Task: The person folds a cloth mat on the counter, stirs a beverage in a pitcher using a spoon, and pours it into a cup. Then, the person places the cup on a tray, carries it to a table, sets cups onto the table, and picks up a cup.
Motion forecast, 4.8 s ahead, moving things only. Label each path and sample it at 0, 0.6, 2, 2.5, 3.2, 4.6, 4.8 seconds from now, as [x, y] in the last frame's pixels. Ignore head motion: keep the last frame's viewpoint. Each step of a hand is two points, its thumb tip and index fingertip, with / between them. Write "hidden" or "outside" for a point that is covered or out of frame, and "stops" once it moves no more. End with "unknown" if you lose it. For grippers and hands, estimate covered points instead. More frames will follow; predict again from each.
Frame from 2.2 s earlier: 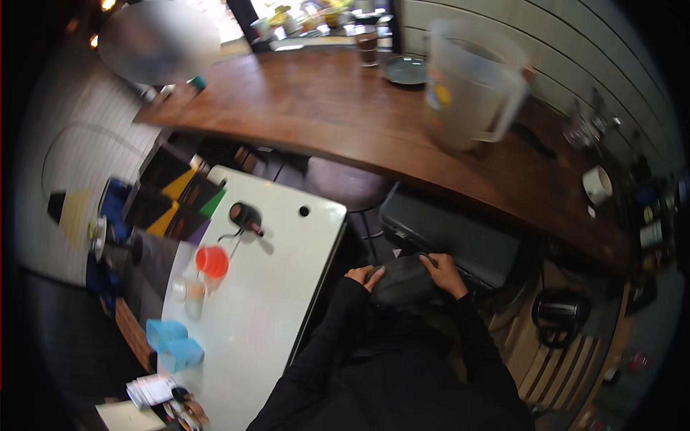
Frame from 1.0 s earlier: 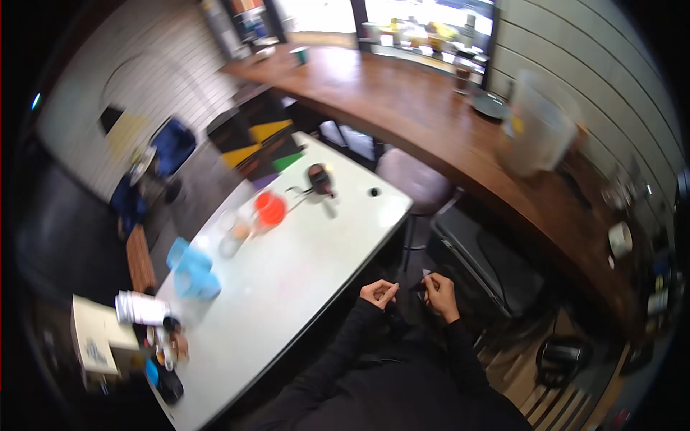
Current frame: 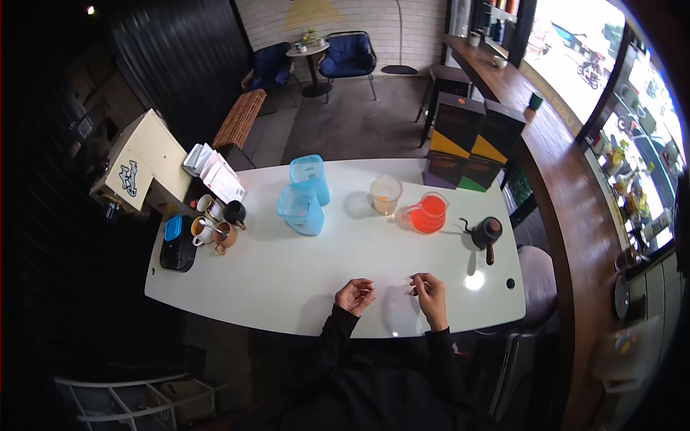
pale ceramic cup with brown handle: [206, 204] [206, 204] [206, 204] [205, 204] [213, 212] [257, 243] [267, 249]
left hand: [373, 291]/[369, 280] [319, 283]/[313, 278] [225, 248]/[224, 250] [216, 256]/[215, 260] [213, 269]/[212, 273] [218, 250]/[217, 252] [221, 250]/[218, 249]
right hand: [416, 275]/[412, 276] [355, 253]/[352, 256] [206, 225]/[207, 215] [212, 217]/[215, 215] [220, 224]/[224, 227] [274, 256]/[277, 256] [284, 261]/[288, 262]

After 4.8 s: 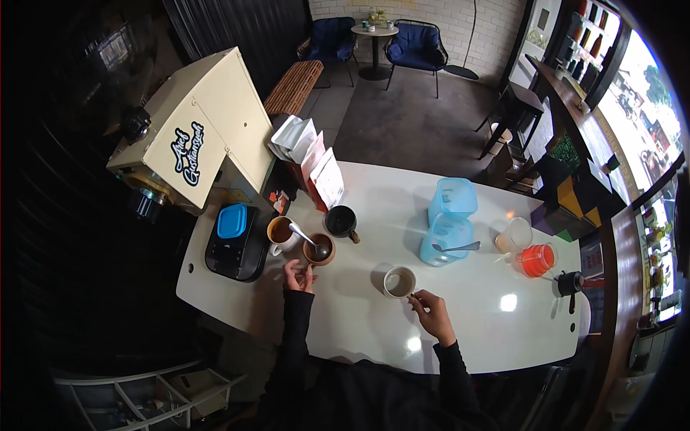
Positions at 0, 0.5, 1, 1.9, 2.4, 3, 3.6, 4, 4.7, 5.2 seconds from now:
pale ceramic cup with brown handle: [399, 283] [436, 302] [467, 314] [486, 306] [495, 305] [503, 304] stops
glass pitcher of red drink: [536, 260] [536, 260] [536, 260] [535, 261] [533, 276] [534, 294] stops
metal spoon: [308, 239] [308, 239] [308, 239] [308, 239] [308, 239] [308, 239] [308, 239] [308, 239] [308, 237] [454, 262]
left hand: [311, 266]/[304, 262] [410, 321]/[407, 290] [467, 328]/[468, 294] [490, 319]/[480, 286] [498, 319]/[489, 287] [502, 316]/[500, 282] [447, 320]/[444, 308] [366, 321]/[366, 313] [295, 321]/[296, 313] [367, 305]/[371, 299]
right hand: [411, 297]/[412, 296] [445, 316]/[446, 314] [511, 314]/[509, 308] [527, 276]/[525, 273] [538, 295]/[534, 294] [547, 314]/[546, 308] [531, 302]/[526, 305] [398, 283]/[397, 279] [298, 229]/[301, 222] [492, 263]/[481, 266]

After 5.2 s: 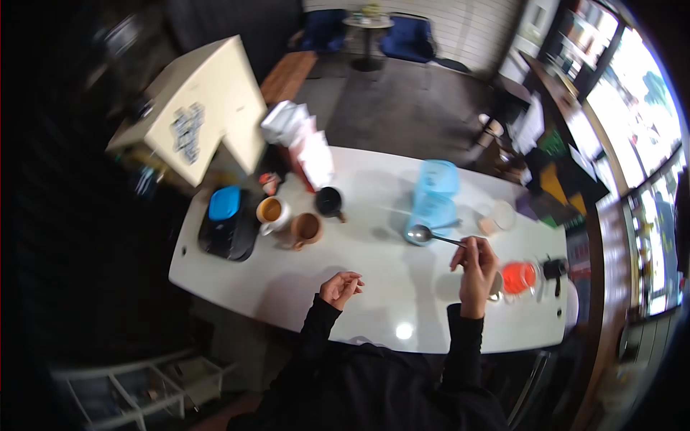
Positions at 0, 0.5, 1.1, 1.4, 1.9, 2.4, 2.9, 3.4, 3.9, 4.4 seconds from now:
metal spoon: [436, 237] [546, 300] [533, 279] [532, 273] [533, 278] [530, 277] [532, 272] stops
left hand: [354, 280]/[358, 274] [479, 321]/[486, 316] [513, 313]/[515, 293] [514, 313]/[514, 295] [513, 314]/[516, 296] [506, 316]/[513, 299] [508, 317]/[509, 302] [506, 318]/[510, 302] [506, 316]/[512, 299] [509, 321]/[522, 287]
right hand: [472, 236]/[462, 240] [564, 312]/[555, 306] [543, 279]/[542, 276] [541, 275]/[542, 268] [541, 282]/[541, 278] [539, 281]/[539, 276] [539, 276]/[540, 272] [542, 275]/[542, 272] [541, 279]/[541, 275] [538, 279]/[537, 276]

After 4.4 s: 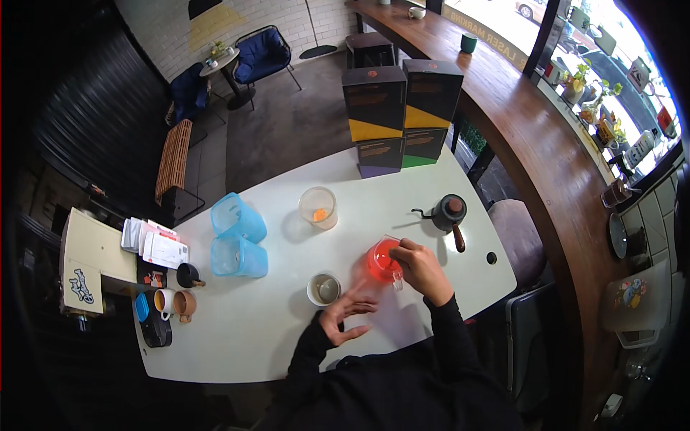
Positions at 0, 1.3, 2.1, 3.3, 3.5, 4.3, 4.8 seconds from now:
pale ceramic cup with brown handle: [325, 290] [337, 280] [345, 273] stops
metal spoon: [390, 247] [415, 242] [426, 250] [462, 222] stops
left hand: [366, 328]/[365, 280] [360, 287]/[334, 260] [367, 284]/[346, 251] stops
right hand: [398, 255]/[393, 253] [447, 239]/[441, 238] [460, 254]/[452, 251] [484, 226]/[478, 224] [483, 227]/[478, 222] [421, 267]/[422, 270] [395, 275]/[393, 284]

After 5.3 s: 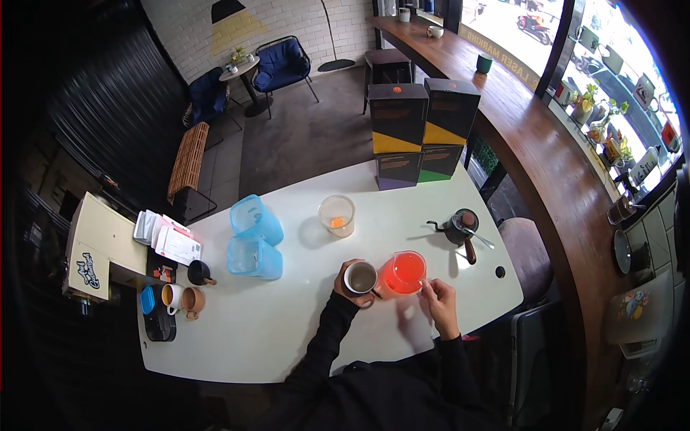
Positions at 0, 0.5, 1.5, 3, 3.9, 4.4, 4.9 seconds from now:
pale ceramic cup with brown handle: [360, 278] [368, 282] [380, 290] [381, 288] [380, 290] stops
glass pitcher of red drink: [402, 275] [408, 273] [415, 278] [432, 268] [419, 281] stops
left hand: [380, 291]/[361, 260] [383, 297]/[369, 265] [395, 303]/[381, 274] stops
right hand: [424, 279]/[422, 289] [435, 262]/[428, 276] [432, 252]/[444, 270] [446, 237]/[462, 254] [430, 255]/[447, 269] [428, 257]/[443, 273] [429, 260]/[442, 277]

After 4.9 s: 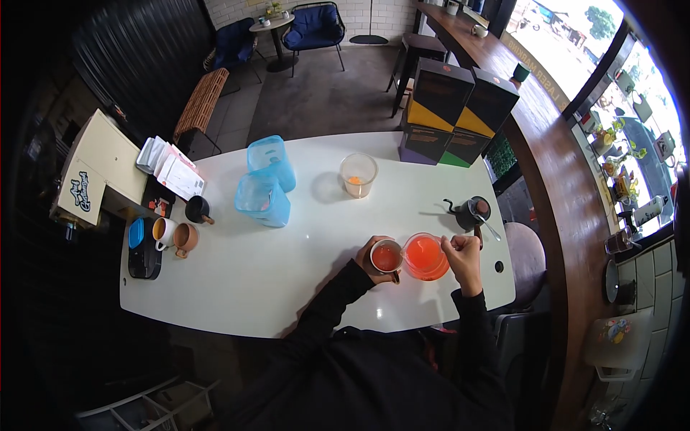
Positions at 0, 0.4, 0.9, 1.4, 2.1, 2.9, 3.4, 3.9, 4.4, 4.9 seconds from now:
pale ceramic cup with brown handle: [383, 259] [382, 260] [366, 256] [352, 257] stops
round dark brown tray: hidden hidden hidden hidden hidden outside outside outside outside [292, 421]
right hand: [442, 235]/[451, 254] [450, 239]/[455, 258] [455, 247]/[450, 259] [448, 244]/[444, 257] [448, 248]/[446, 253] [321, 324]/[322, 322] outside outside outside [321, 400]/[306, 398]

